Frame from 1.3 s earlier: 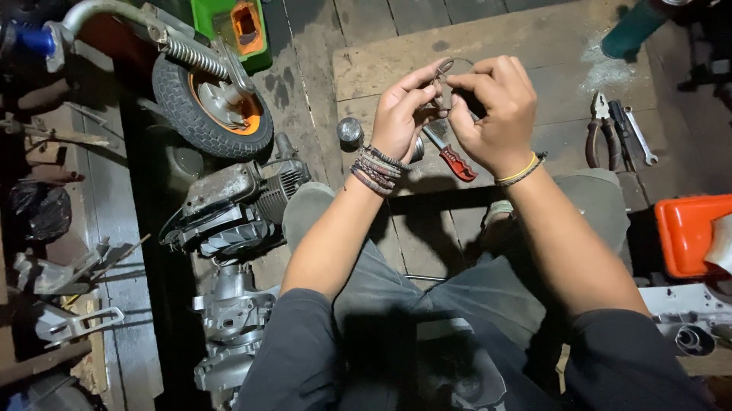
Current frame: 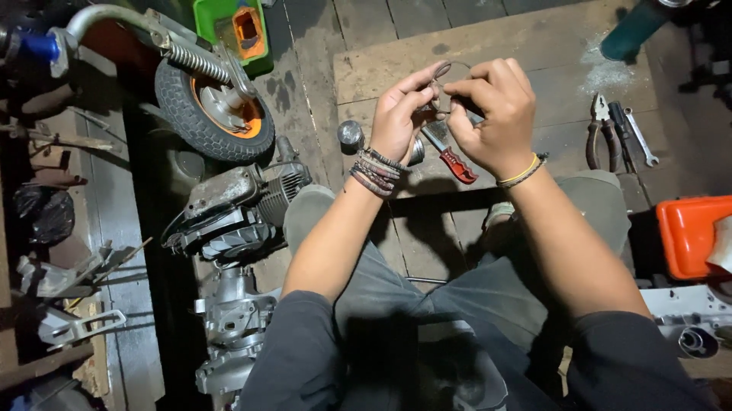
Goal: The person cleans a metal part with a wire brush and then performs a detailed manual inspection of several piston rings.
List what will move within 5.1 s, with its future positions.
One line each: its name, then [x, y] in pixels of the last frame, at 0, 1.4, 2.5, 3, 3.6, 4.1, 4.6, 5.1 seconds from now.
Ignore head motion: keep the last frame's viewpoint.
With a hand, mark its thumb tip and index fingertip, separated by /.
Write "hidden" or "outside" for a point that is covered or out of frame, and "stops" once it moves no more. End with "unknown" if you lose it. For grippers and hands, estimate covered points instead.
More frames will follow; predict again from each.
right hand: [456, 100]/[449, 88] [466, 87]/[461, 75] [458, 95]/[452, 84] [459, 91]/[454, 81] [454, 95]/[448, 85] [457, 95]/[450, 82] [451, 98]/[444, 87] [459, 93]/[454, 79]

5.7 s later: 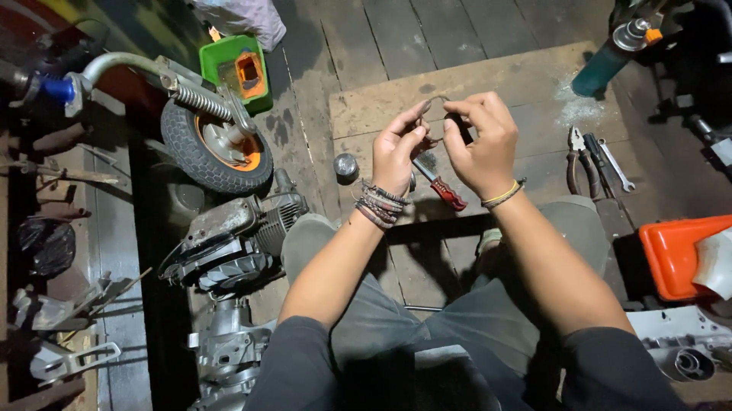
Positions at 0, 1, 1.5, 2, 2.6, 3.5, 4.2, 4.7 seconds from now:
right hand: [449, 120]/[444, 106] [443, 125]/[441, 109] [444, 127]/[440, 114] [444, 127]/[439, 113] [448, 127]/[445, 113] [442, 127]/[437, 115] [442, 134]/[434, 120] [444, 131]/[434, 121]

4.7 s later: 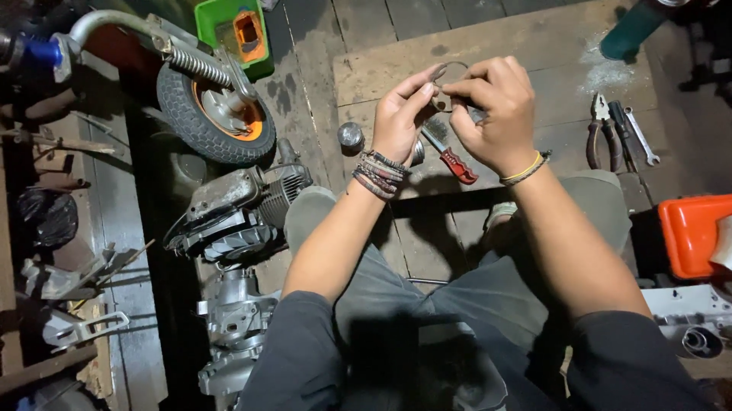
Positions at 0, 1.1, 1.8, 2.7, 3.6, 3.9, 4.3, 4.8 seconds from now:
left hand: [428, 90]/[436, 69] [431, 88]/[436, 70] [437, 89]/[450, 73] [430, 89]/[438, 71] stops
right hand: [458, 101]/[448, 89] [481, 82]/[472, 68] [477, 71]/[478, 68] [455, 95]/[455, 81] [451, 97]/[448, 85] [451, 99]/[447, 89] [458, 91]/[452, 84] [454, 97]/[448, 89]

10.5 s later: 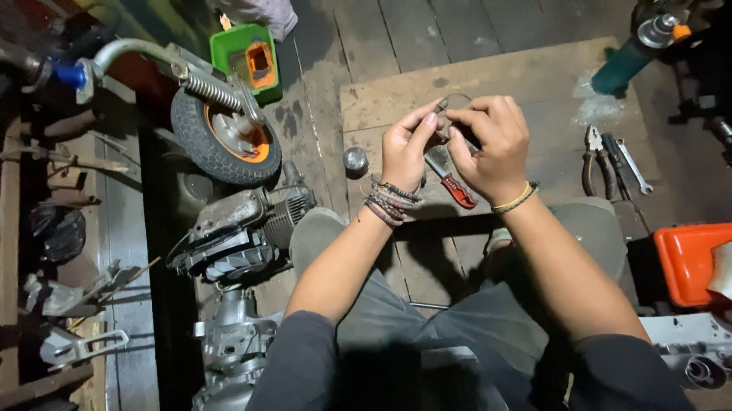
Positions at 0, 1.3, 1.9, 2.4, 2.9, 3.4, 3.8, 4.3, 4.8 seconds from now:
thin metal piston ring: [456, 116] [465, 115] [457, 139] [462, 135] [449, 138] [444, 138] stops
left hand: [430, 116]/[435, 102] [444, 109]/[448, 99] [434, 124]/[437, 116] [437, 122]/[442, 113] [427, 129]/[435, 121] [421, 133]/[427, 123] stops
right hand: [451, 124]/[447, 115] [460, 130]/[455, 114] [468, 147]/[461, 134] [478, 144]/[473, 129] [455, 149]/[448, 135] [450, 151]/[443, 136] [451, 153]/[444, 137] [448, 152]/[443, 137] [444, 158]/[438, 144]

